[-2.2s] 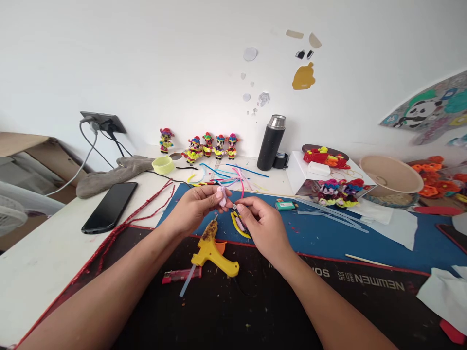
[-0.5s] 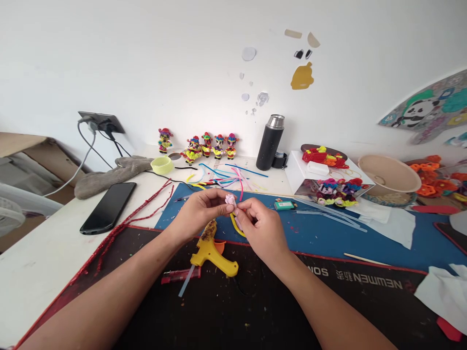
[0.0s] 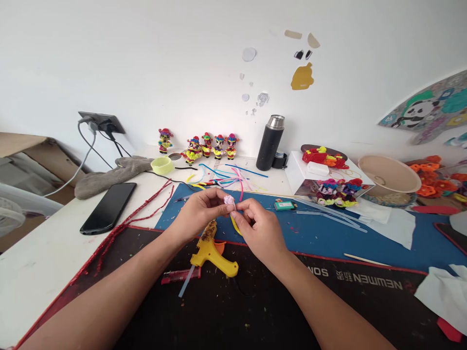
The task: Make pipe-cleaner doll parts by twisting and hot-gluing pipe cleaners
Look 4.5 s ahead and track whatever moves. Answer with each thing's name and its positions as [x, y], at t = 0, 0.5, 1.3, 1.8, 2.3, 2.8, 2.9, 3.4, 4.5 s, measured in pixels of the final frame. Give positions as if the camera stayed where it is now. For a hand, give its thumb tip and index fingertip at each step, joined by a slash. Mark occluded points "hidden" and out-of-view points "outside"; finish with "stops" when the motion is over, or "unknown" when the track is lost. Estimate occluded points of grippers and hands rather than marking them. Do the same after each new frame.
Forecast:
left hand: [238, 210]/[231, 205] [238, 213]/[231, 206] [238, 213]/[233, 208] [239, 211]/[232, 208] [237, 209]/[231, 206] [236, 203]/[233, 202] [236, 204]/[236, 203] [239, 210]/[241, 211] [243, 216]/[242, 200]
right hand: [234, 212]/[235, 215] [235, 212]/[234, 217] [235, 213]/[234, 218] [235, 213]/[235, 218] [233, 212]/[233, 216] [238, 205]/[237, 207] [238, 205]/[237, 207] [236, 205]/[238, 214] [239, 201]/[241, 210]

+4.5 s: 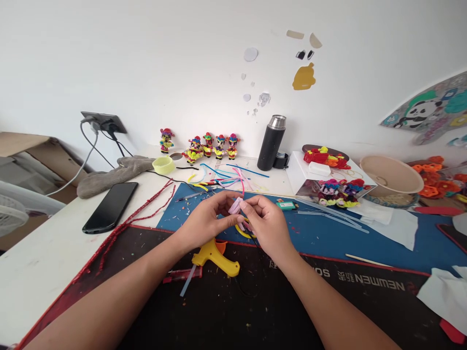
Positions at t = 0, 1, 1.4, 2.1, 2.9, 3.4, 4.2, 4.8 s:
left hand: [245, 215]/[243, 200] [241, 207]/[234, 205] [240, 202]/[233, 206] [241, 206]/[231, 210] [242, 206]/[234, 209] [242, 205]/[238, 203] [242, 205]/[233, 210] [241, 202]/[234, 208]

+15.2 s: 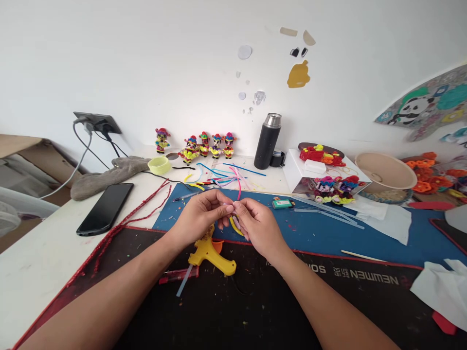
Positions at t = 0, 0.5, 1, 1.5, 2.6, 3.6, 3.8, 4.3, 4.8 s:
left hand: [238, 206]/[231, 209] [236, 202]/[230, 204] [236, 202]/[225, 208] [237, 207]/[235, 201] [230, 198]/[230, 199] [238, 206]/[232, 203] [238, 208]/[232, 207] [236, 203]/[231, 200] [232, 198]/[226, 199]
right hand: [234, 200]/[236, 217] [237, 197]/[237, 215] [232, 202]/[233, 220] [236, 199]/[237, 217] [238, 197]/[236, 213] [238, 196]/[239, 213] [236, 198]/[240, 214] [237, 197]/[238, 211] [236, 197]/[237, 207]

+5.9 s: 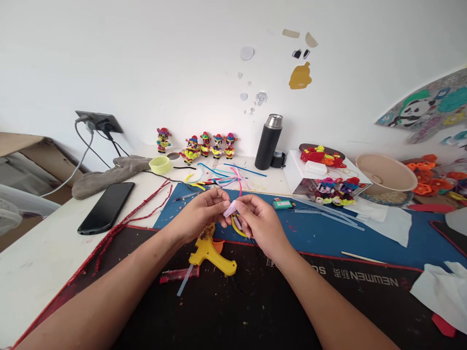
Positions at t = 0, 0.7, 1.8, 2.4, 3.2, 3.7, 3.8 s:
pale pink pipe-cleaner piece: [230, 209] [230, 205] [214, 189] [211, 183] [208, 180] [212, 185] [214, 186]
yellow hot glue gun: [209, 253] [209, 253] [209, 253] [209, 251] [250, 194] [255, 199] [255, 200]
left hand: [235, 203]/[229, 203] [234, 202]/[235, 198] [218, 185]/[216, 183] [212, 180]/[211, 180] [210, 178]/[207, 177] [214, 183]/[211, 183] [215, 184]/[211, 184]
right hand: [235, 200]/[236, 207] [239, 197]/[240, 208] [209, 236]/[219, 230] [208, 268]/[218, 249] [249, 191]/[243, 201] [243, 195]/[248, 220] [242, 195]/[245, 218]

